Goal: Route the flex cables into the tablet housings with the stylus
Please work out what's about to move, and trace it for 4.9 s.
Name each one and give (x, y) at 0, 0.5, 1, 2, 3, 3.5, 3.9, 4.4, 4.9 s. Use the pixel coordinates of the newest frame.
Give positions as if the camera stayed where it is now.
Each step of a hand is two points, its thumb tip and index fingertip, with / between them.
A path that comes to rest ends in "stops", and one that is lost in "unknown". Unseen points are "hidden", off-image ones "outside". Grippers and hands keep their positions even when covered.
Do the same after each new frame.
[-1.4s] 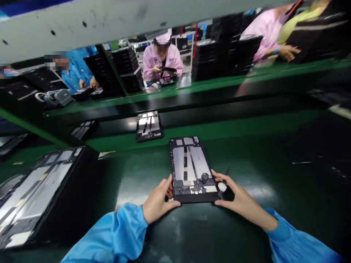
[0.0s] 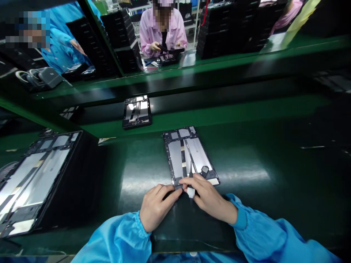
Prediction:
black stylus with white band: (191, 190) (192, 190) (210, 193) (206, 196) (215, 190) (190, 168) (190, 168) (193, 167) (204, 171)
left hand: (174, 197)/(181, 189) (172, 196)/(181, 191) (175, 196)/(182, 189) (173, 196)/(181, 191) (186, 221)/(197, 219) (173, 198)/(178, 193) (173, 198)/(178, 192) (172, 197)/(182, 191) (173, 195)/(182, 191)
right hand: (191, 188)/(178, 184) (193, 189)/(179, 184) (200, 190)/(189, 182) (194, 196)/(187, 194) (202, 190)/(206, 195) (178, 175)/(185, 174) (178, 175)/(184, 175) (183, 172)/(188, 173) (193, 174)/(196, 177)

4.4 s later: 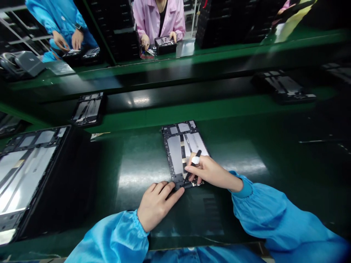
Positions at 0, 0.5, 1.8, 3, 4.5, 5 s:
black stylus with white band: (194, 163) (205, 167) (210, 165) (218, 158) (222, 167) (230, 179)
open tablet housing: (185, 153) (188, 153) (189, 153) (156, 95) stops
open tablet housing: (23, 179) (23, 179) (23, 179) outside (187, 152) (189, 155)
left hand: (172, 195)/(182, 188) (173, 192)/(182, 187) (178, 193)/(185, 186) (23, 192)/(26, 174) (167, 177)/(165, 157) (179, 190)/(176, 177)
right hand: (183, 169)/(189, 169) (194, 170)/(198, 173) (198, 166)/(202, 170) (206, 154)/(201, 152) (210, 177)/(212, 148) (212, 178)/(211, 161)

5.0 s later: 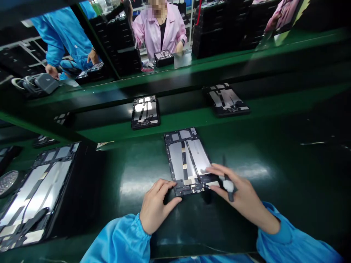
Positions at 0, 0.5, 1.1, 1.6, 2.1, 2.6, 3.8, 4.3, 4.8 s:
black stylus with white band: (228, 184) (195, 193) (193, 194) (194, 193) (210, 200) (218, 195) (211, 207) (202, 173) (191, 170)
left hand: (179, 196)/(176, 183) (181, 194)/(182, 195) (172, 200)/(182, 193) (173, 200)/(184, 193) (175, 200)/(184, 192) (174, 201)/(183, 194) (190, 233)/(200, 228) (178, 209)/(184, 204) (174, 200)/(179, 195)
right hand: (211, 183)/(208, 166) (192, 190)/(181, 185) (198, 194)/(180, 186) (195, 190)/(179, 183) (198, 198)/(192, 195) (206, 190)/(201, 191) (199, 210)/(203, 212) (189, 181)/(195, 182) (180, 178)/(185, 177)

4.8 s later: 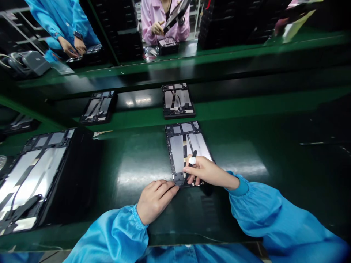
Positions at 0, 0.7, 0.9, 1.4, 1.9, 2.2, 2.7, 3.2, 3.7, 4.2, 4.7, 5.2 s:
black stylus with white band: (191, 163) (191, 163) (192, 162) (207, 168) (208, 168) (207, 168) (208, 168) (207, 168) (213, 167) (220, 157) (216, 150) (218, 151)
open tablet housing: (188, 153) (188, 153) (188, 153) (189, 152) (190, 152) (190, 152) (190, 152) (190, 151) (191, 149) (184, 91) stops
open tablet housing: (178, 99) (178, 99) (178, 99) (178, 99) (178, 99) (178, 99) (178, 99) (178, 99) (178, 99) (178, 99) (135, 101) (186, 154)
left hand: (173, 192)/(179, 187) (172, 192)/(179, 187) (171, 193)/(181, 187) (171, 190)/(181, 186) (173, 191)/(182, 186) (174, 191)/(182, 186) (173, 190)/(185, 184) (178, 190)/(188, 183) (185, 197)/(186, 186) (168, 107)/(165, 103) (123, 105)/(120, 106) (159, 155)/(156, 148)
right hand: (180, 171)/(185, 170) (180, 170)/(185, 171) (180, 169)/(185, 170) (195, 170)/(198, 175) (196, 170)/(200, 174) (195, 170)/(198, 175) (196, 170)/(198, 176) (196, 170)/(198, 176) (202, 166)/(205, 171) (210, 153)/(203, 151) (209, 145)/(200, 142) (211, 145)/(207, 137)

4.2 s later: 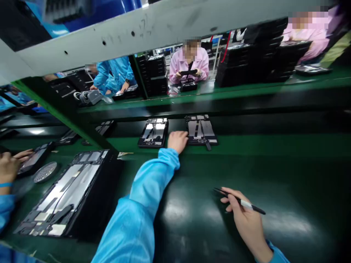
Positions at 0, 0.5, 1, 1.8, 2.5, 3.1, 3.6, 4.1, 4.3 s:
black stylus with white band: (241, 202) (236, 191) (238, 193) (235, 248) (200, 236) (200, 236) (225, 249) (234, 246) (230, 250)
open tablet housing: (154, 132) (157, 132) (197, 189) (202, 193) (202, 193) (203, 192) (202, 191) stops
left hand: (186, 137)/(183, 133) (148, 132)/(145, 132) (173, 185)/(171, 176) (190, 236)/(193, 228) (186, 232)/(189, 229) (179, 235)/(191, 229) (180, 233)/(191, 227) (179, 232)/(191, 228) (177, 233)/(188, 230)
right hand: (228, 194)/(220, 190) (226, 184)/(218, 178) (229, 185)/(226, 174) (218, 236)/(214, 213) (207, 234)/(186, 217) (205, 232)/(187, 216) (209, 240)/(201, 231) (218, 235)/(213, 233) (214, 241)/(206, 233)

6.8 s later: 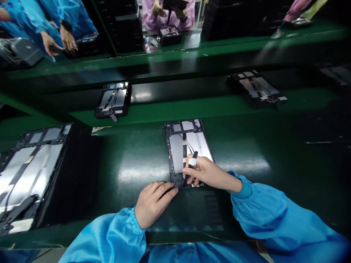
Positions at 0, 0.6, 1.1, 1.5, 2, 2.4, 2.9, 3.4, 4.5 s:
black stylus with white band: (192, 164) (200, 162) (206, 169) (209, 168) (207, 169) (225, 164) (228, 120) (235, 103) (245, 185)
open tablet housing: (188, 152) (189, 152) (190, 151) (192, 151) (194, 151) (194, 153) (175, 102) (148, 92) (148, 92)
open tablet housing: (257, 88) (257, 88) (257, 88) (257, 88) (257, 88) (257, 88) (257, 88) (225, 85) (225, 170)
left hand: (171, 194)/(177, 189) (170, 194)/(181, 187) (170, 192)/(180, 187) (172, 192)/(184, 186) (175, 191)/(186, 184) (174, 191)/(181, 185) (169, 129)/(173, 123) (206, 114)/(205, 107) (183, 184)/(182, 169)
right hand: (180, 171)/(186, 171) (188, 167)/(194, 169) (195, 172)/(199, 175) (196, 170)/(200, 174) (196, 171)/(200, 175) (212, 159)/(213, 164) (225, 112)/(218, 111) (236, 101)/(239, 95) (222, 182)/(221, 165)

